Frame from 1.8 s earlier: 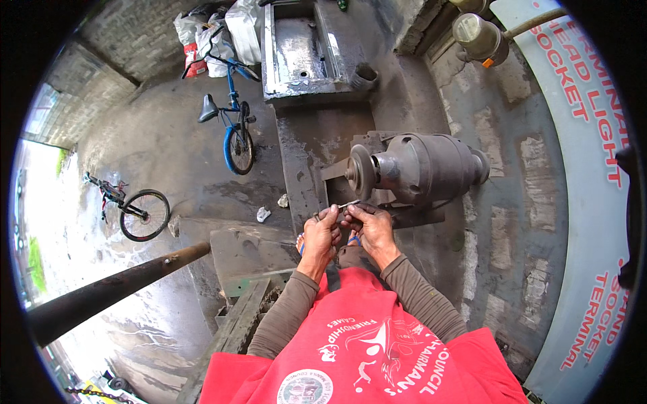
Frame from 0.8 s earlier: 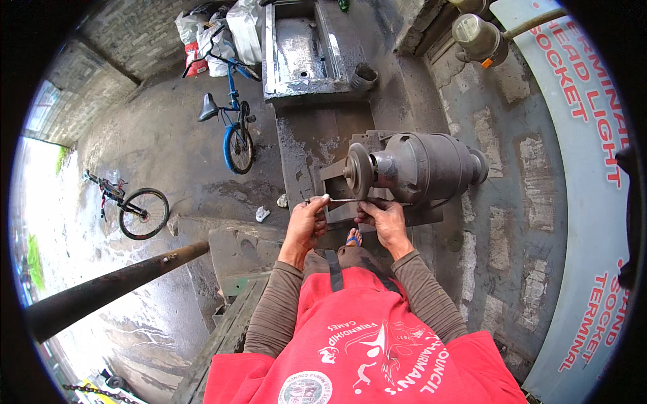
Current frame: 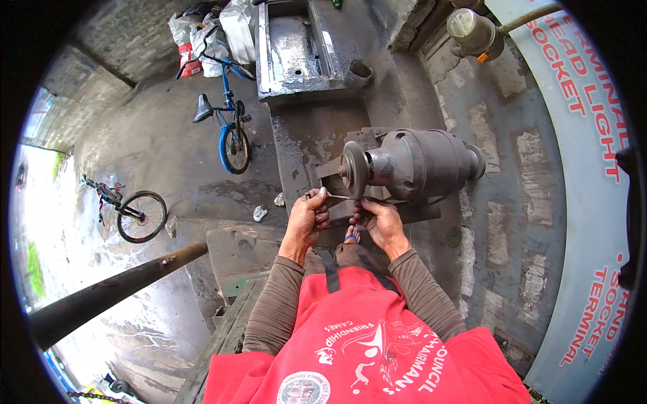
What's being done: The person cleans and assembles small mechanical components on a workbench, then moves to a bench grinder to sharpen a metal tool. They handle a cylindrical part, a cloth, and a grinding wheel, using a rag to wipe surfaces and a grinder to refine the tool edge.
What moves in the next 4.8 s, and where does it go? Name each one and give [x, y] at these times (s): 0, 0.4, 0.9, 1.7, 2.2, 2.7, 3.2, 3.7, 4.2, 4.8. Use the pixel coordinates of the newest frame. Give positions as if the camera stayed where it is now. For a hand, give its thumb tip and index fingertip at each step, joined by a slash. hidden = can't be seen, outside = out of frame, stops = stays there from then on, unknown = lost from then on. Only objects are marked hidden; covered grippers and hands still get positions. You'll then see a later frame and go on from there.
small slender metal tool: [347, 198] [360, 200] [348, 196] [360, 199] [359, 198] [346, 215] [341, 209] [342, 208] [348, 213] [358, 227]
left hand: [322, 188]/[320, 198] [337, 184]/[331, 196] [325, 185]/[324, 196] [339, 185]/[342, 195] [340, 188]/[345, 202] [340, 213]/[344, 223] [338, 206]/[337, 216] [334, 206]/[346, 219] [340, 211]/[346, 226] [343, 208]/[358, 222]
right hand: [366, 200]/[359, 200] [378, 203]/[370, 204] [369, 198]/[363, 201] [380, 198]/[375, 203] [380, 195]/[373, 200] [353, 215]/[346, 215] [347, 206]/[344, 208] [343, 208]/[340, 211] [346, 210]/[347, 217] [354, 234]/[356, 227]

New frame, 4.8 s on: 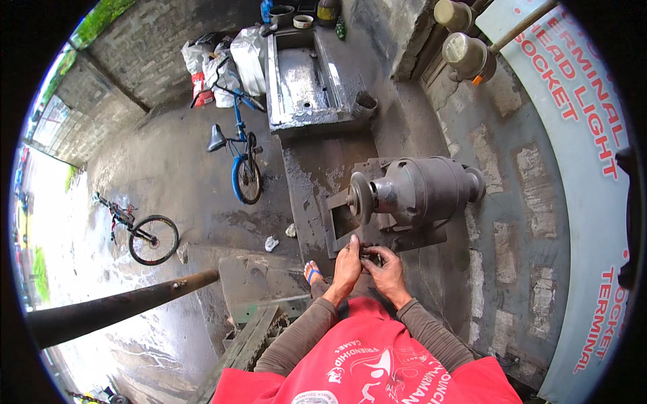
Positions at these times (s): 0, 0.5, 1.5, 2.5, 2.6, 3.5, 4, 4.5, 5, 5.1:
small slender metal tool: [366, 254] [369, 234] [375, 231] [373, 230] [374, 229] [365, 233] [354, 223] [365, 227] [367, 226] [358, 223]
left hand: [352, 236]/[366, 248] [365, 235]/[371, 233] [370, 230]/[372, 230] [368, 230]/[368, 232] [370, 230]/[369, 231] [344, 221]/[352, 232] [332, 211]/[337, 221] [343, 215]/[345, 223] [346, 213]/[345, 223] [337, 212]/[337, 223]
right hand: [362, 260]/[365, 253] [375, 242]/[375, 237] [381, 227]/[377, 237] [377, 227]/[377, 241] [378, 227]/[378, 242] [377, 239]/[375, 241] [368, 228]/[366, 231] [381, 230]/[377, 233] [384, 230]/[378, 231] [377, 227]/[371, 229]

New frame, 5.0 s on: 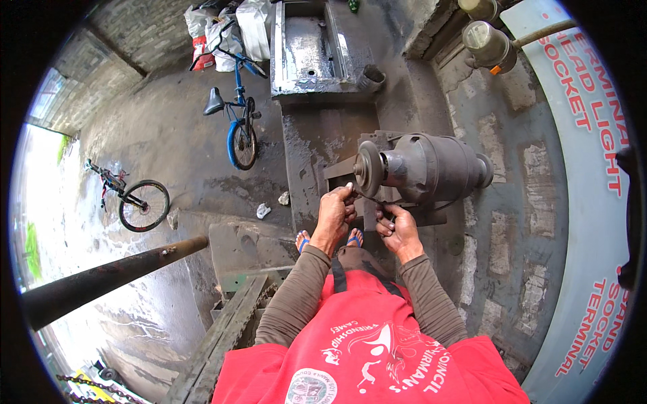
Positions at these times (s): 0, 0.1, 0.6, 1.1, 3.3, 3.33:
small slender metal tool: [370, 199] [361, 195] [361, 195] [356, 194] [357, 214] [357, 214]
left hand: [350, 184]/[347, 193] [340, 182]/[339, 192] [339, 182]/[340, 193] [335, 180]/[338, 194] [349, 219]/[353, 228] [350, 218]/[354, 226]
right hand: [386, 204]/[380, 205] [380, 200]/[374, 202] [379, 198]/[373, 200] [376, 194]/[371, 200] [355, 215]/[355, 220] [355, 214]/[356, 220]

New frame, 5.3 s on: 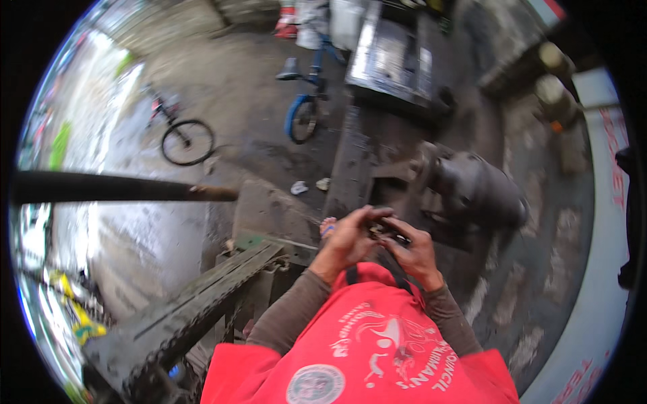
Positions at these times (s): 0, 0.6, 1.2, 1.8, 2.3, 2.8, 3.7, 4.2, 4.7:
small slender metal tool: [382, 229] [399, 231] [411, 208] stops
left hand: [370, 212]/[389, 214] [389, 216]/[401, 227] [403, 200]/[409, 208] [401, 195]/[407, 200] [402, 196]/[407, 201] [402, 199]/[403, 200] [406, 195]/[407, 195] stops
right hand: [390, 240]/[390, 221] [407, 235]/[405, 228] [417, 207]/[414, 208] [414, 200]/[411, 201] [416, 200]/[413, 202] [408, 204]/[406, 205] [416, 201]/[413, 206] stops

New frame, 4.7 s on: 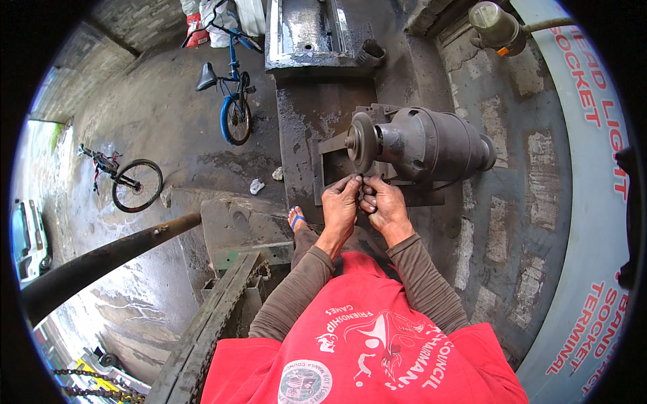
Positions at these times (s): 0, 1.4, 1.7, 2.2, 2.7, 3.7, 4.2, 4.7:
small slender metal tool: [362, 182] [364, 185] [362, 180] [357, 180] [370, 177] [364, 177] [382, 199] [361, 216]
left hand: [356, 178]/[361, 176] [359, 186]/[358, 182] [357, 177]/[355, 176] [352, 177]/[354, 174] [363, 175]/[364, 174] [358, 177]/[362, 179] [372, 195]/[374, 210] [348, 213]/[357, 208]
right hand: [367, 178]/[370, 183] [366, 187]/[364, 185] [365, 180]/[362, 180] [359, 178]/[357, 180] [370, 176]/[371, 171] [369, 177]/[372, 176] [381, 206]/[380, 199] [374, 216]/[371, 219]

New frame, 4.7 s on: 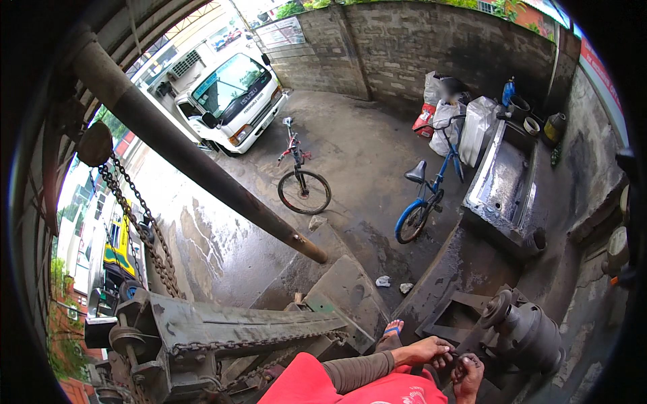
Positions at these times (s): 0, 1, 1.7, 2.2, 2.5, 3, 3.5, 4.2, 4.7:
small slender metal tool: [455, 356] [462, 351] [473, 331] [477, 332] [479, 332] [475, 332] stops
left hand: [447, 348]/[454, 350] [458, 344]/[454, 354] [468, 325]/[470, 330] [474, 328]/[476, 331] [475, 328]/[477, 333] [472, 325]/[472, 330] [472, 330]/[472, 328] [467, 333]/[468, 335] [466, 331]/[465, 335]
right hand: [464, 360]/[461, 361] [460, 354]/[461, 350] [478, 332]/[474, 332] [483, 331]/[479, 333] [482, 335]/[479, 335] [479, 331]/[479, 333] [477, 333]/[475, 334] [477, 337]/[474, 338] [472, 335]/[472, 333]

